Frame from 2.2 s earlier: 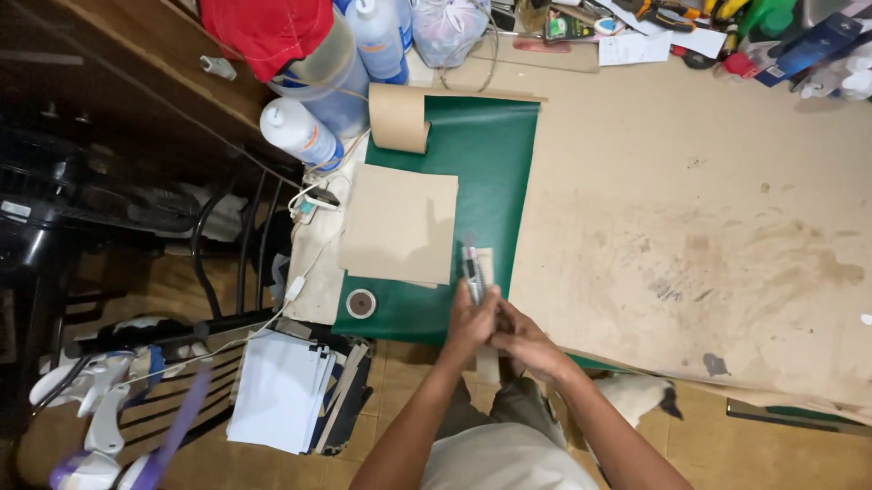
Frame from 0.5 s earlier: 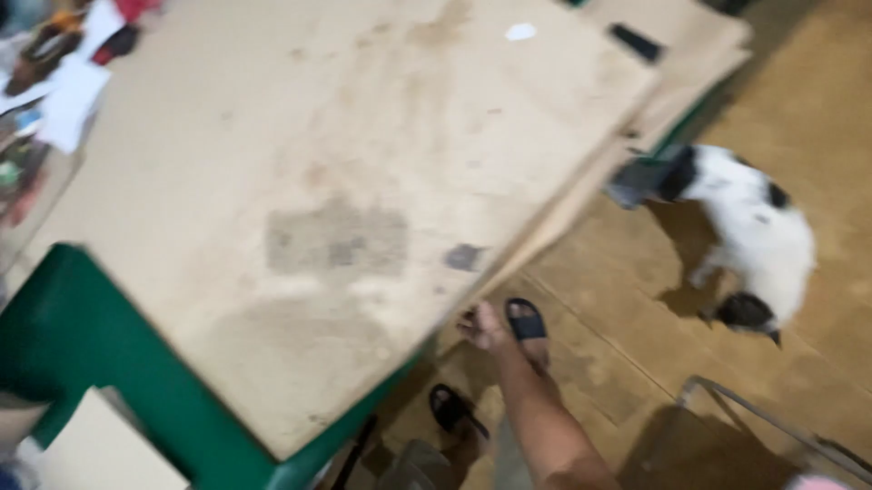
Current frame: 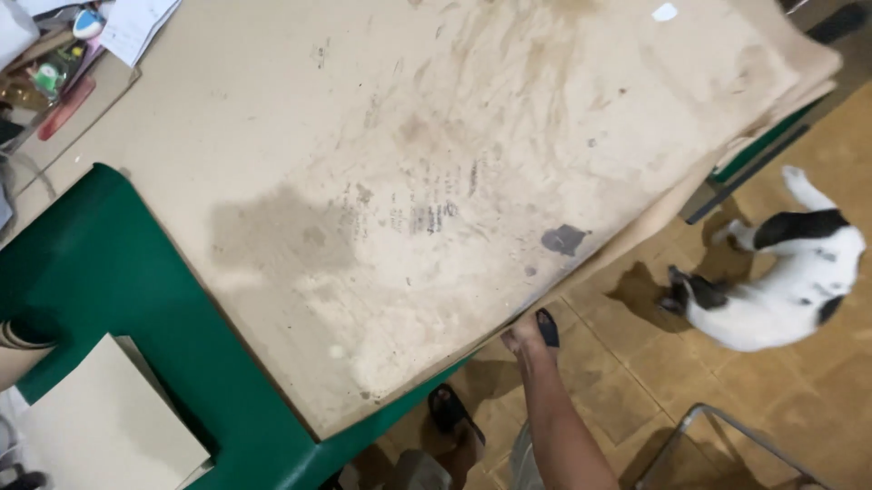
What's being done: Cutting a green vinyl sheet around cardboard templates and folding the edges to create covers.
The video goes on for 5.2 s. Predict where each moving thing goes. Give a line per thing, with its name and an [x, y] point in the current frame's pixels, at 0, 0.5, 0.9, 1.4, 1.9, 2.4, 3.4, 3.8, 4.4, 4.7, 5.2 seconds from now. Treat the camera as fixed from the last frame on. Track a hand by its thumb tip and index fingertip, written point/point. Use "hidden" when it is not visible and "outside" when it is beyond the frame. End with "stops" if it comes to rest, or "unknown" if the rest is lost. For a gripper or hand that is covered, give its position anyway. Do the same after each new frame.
utility knife: hidden [378, 489] outside outside outside outside outside outside outside outside [421, 428]
green vinyl sheet with rolled tan backing: [184, 340] [218, 405] [183, 480] outside outside outside outside outside outside [80, 481] [208, 365]
right hand: [501, 295]/[506, 291] [552, 361]/[554, 356] [567, 372]/[570, 381] [578, 412]/[570, 386] [609, 454]/[612, 431] [582, 446]/[602, 449] [600, 356]/[612, 351] [595, 323]/[633, 370] [224, 344]/[253, 346] [252, 328]/[279, 336] [339, 204]/[360, 213]

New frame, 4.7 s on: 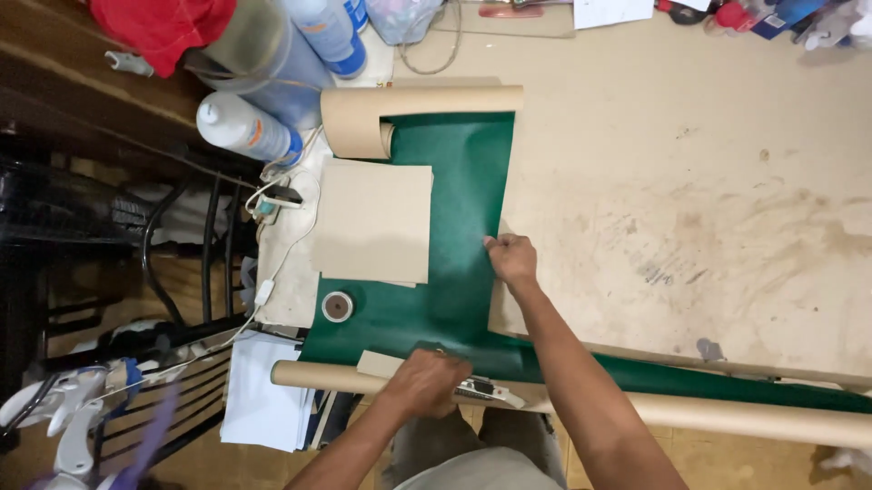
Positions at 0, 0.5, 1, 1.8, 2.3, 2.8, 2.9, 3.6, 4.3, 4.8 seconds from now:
utility knife: [481, 389] [608, 387] [632, 329] [547, 315] [511, 310] [384, 258] [389, 247] [380, 231] stops
green vinyl sheet with rolled tan backing: [461, 272] [558, 283] [591, 252] [593, 247] [578, 262] [586, 197] stops
stack of cardboard squares: [373, 222] [373, 222] [373, 222] [373, 222] [373, 222] [373, 222] [373, 222] [510, 201] [528, 191] [511, 178]
bunch of cardboard strips: [392, 367] [537, 345] [603, 292] [549, 315] [487, 326] [475, 259] [474, 249] [453, 130] stops
left hand: [445, 391]/[456, 380] [558, 389]/[570, 372] [602, 363]/[606, 334] [508, 332]/[521, 315] [492, 334]/[488, 309] [392, 286]/[381, 274] [392, 276]/[382, 260] [462, 219]/[442, 200] [461, 196]/[456, 204] [499, 209]/[446, 198]
right hand: [487, 237]/[492, 253] [599, 219]/[603, 234] [696, 259]/[695, 250] [712, 367]/[712, 331] [594, 211]/[581, 193] [575, 100]/[556, 49] [588, 90]/[565, 39] [573, 211]/[571, 203] [590, 208]/[594, 199] [654, 123]/[661, 120]

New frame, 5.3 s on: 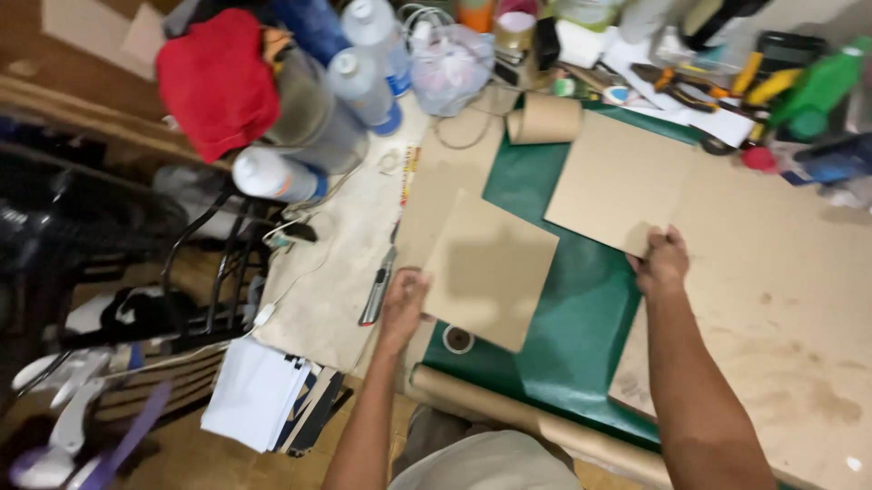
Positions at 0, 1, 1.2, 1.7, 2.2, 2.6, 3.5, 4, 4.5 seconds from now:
green vinyl sheet with rolled tan backing: [579, 293] [540, 287] [541, 293] [536, 303] [535, 299] [535, 304] [547, 303] stops
stack of cardboard squares: [490, 269] [359, 272] stops
cardboard square: [620, 184] [631, 213] [631, 213] [631, 213] [631, 213] [631, 213] [645, 206] [622, 211] [615, 210]
left hand: [424, 277]/[422, 279] [436, 402]/[465, 379] [439, 401]/[458, 386] [428, 407]/[439, 398] [427, 415]/[426, 371] [425, 414]/[426, 401] [547, 248]/[533, 228] [528, 244]/[522, 228] [527, 241]/[515, 225]
right hand: [654, 226]/[666, 223] [653, 252]/[664, 253] [618, 398]/[620, 377] [604, 480]/[602, 454] [611, 414]/[613, 382] [609, 358]/[620, 341] [640, 276]/[651, 264] [641, 280]/[647, 271] [628, 283]/[635, 280]

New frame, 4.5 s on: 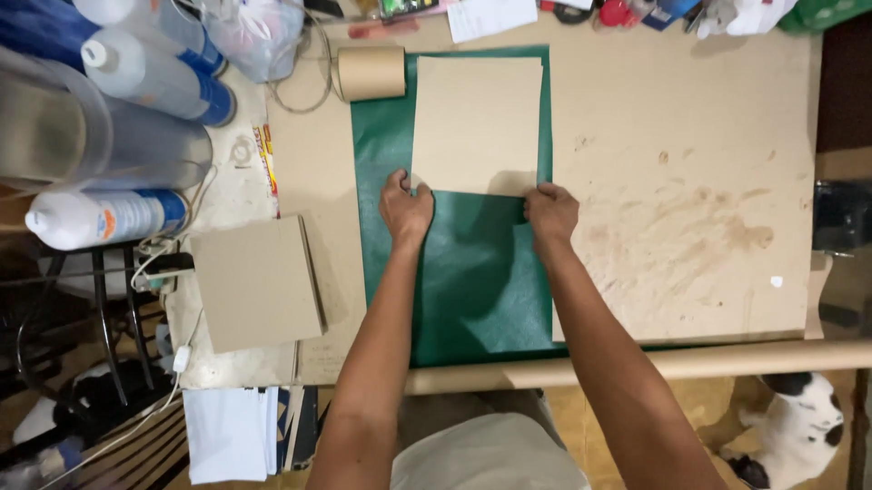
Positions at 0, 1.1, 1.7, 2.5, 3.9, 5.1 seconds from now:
cardboard square: [476, 127] [489, 280] [488, 278] [489, 277] [487, 278] [497, 273]
left hand: [421, 188]/[404, 176] [429, 317]/[429, 305] [426, 301]/[425, 295] [434, 201]/[425, 186] [428, 255]/[412, 237] [437, 286]/[437, 275]
right hand: [530, 195]/[539, 189] [544, 310]/[545, 304] [549, 301]/[548, 297] [539, 188]/[545, 173] [555, 242]/[554, 237] [557, 266]/[556, 260]

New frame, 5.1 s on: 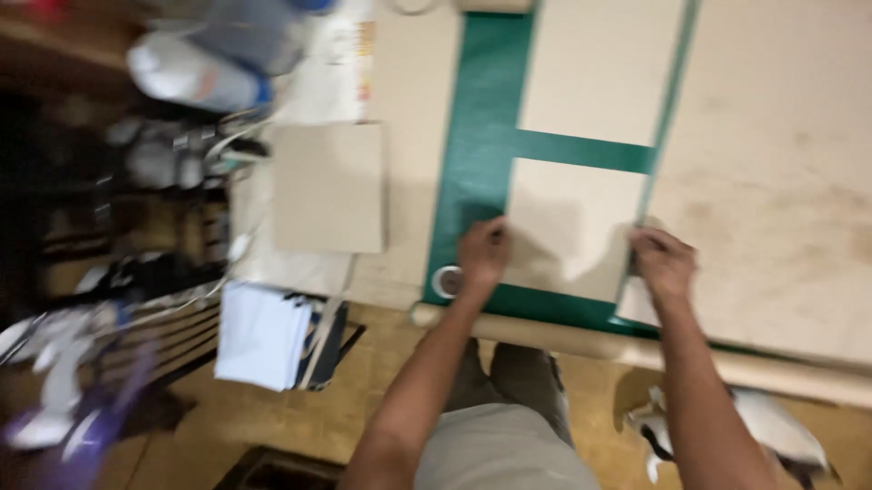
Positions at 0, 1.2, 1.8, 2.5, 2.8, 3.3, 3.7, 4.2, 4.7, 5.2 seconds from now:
bunch of cardboard strips: [327, 327] [320, 313] [380, 318] [468, 322] [490, 274] [509, 276] [483, 226] [424, 177] [411, 177] [521, 219]
single cardboard strip: hidden hidden hidden hidden [502, 293] [528, 278] [621, 164] [576, 157] stops
left hand: [505, 229]/[506, 219] [354, 269]/[339, 255] [325, 375]/[349, 342] [405, 355]/[432, 335] [427, 314]/[454, 283] [483, 310]/[507, 271] [483, 266]/[482, 243] [441, 203]/[462, 196] [404, 200]/[422, 200] [528, 239]/[512, 231]
right hand: [639, 234]/[638, 229] [542, 267]/[544, 256] [500, 307]/[500, 292] [518, 341]/[507, 317] [575, 321]/[564, 302] [608, 287]/[582, 271] [696, 210]/[695, 176] [551, 228]/[559, 201] [515, 219]/[519, 214] [565, 195]/[560, 185]

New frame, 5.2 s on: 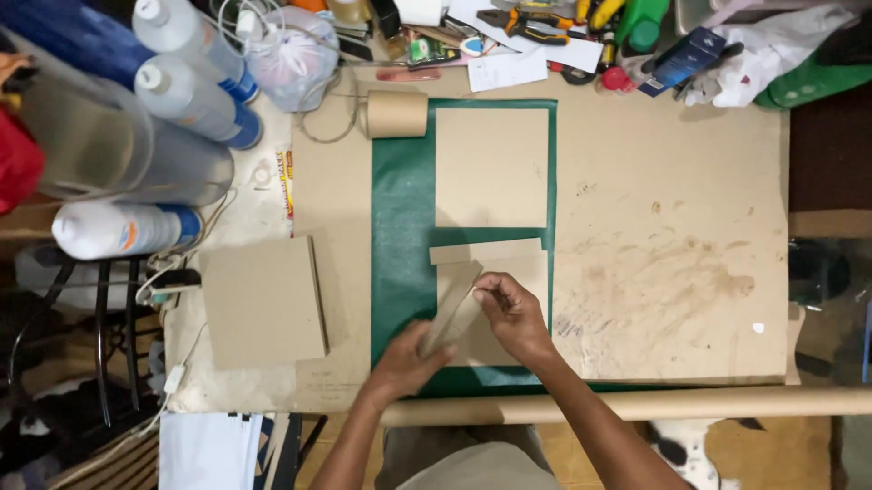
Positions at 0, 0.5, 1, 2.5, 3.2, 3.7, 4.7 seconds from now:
bunch of cardboard strips: [452, 308] [406, 245] [433, 232] [492, 283] [415, 203] [429, 203] [438, 241]
single cardboard strip: [485, 250] [486, 251] [491, 240] [485, 240] [485, 240] [485, 240] [493, 235]
left hand: [455, 338]/[444, 326] [430, 277]/[421, 262] [443, 261]/[437, 244] [467, 297]/[481, 273] [423, 221]/[426, 214] [432, 227]/[436, 211] [425, 259]/[434, 244]
right hand: [480, 294]/[474, 286] [552, 251]/[552, 246] [550, 246]/[553, 239] [505, 276]/[497, 283] [549, 215]/[550, 210] [548, 211]/[548, 206] [553, 247]/[552, 241]

